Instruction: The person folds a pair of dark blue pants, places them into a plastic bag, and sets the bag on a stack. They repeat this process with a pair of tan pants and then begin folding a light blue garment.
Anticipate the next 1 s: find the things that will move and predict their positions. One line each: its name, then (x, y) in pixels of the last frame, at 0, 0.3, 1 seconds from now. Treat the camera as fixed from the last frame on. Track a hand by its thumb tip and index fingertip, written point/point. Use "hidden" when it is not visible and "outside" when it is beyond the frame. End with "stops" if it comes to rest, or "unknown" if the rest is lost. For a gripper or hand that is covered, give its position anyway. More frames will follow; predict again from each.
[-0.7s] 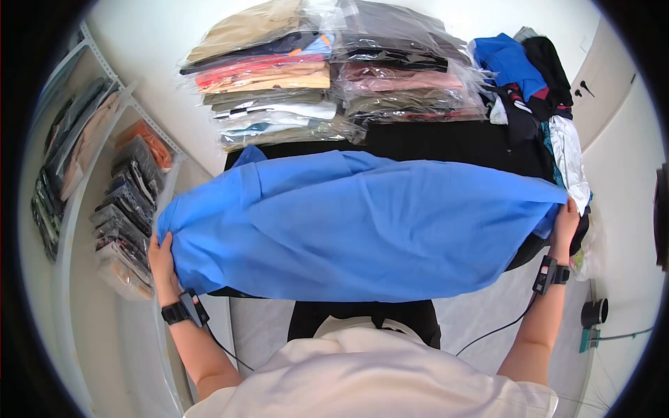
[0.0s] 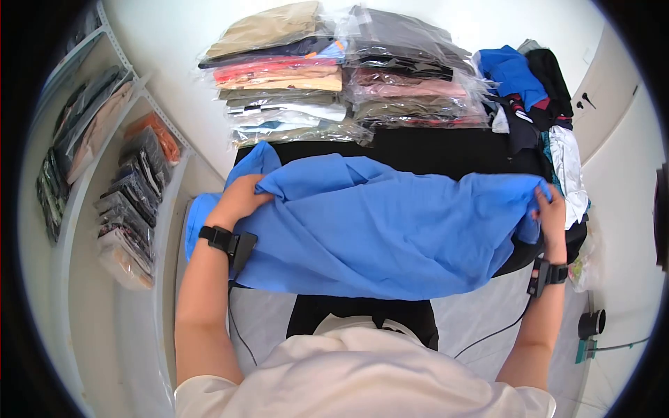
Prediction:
light blue garment: (366, 228) (383, 57) (378, 205)
left hand: (265, 193)/(263, 167) (160, 94)/(153, 79) (224, 233)/(217, 206)
right hand: (536, 189)/(536, 189) (608, 135)/(608, 125) (530, 225)/(537, 201)

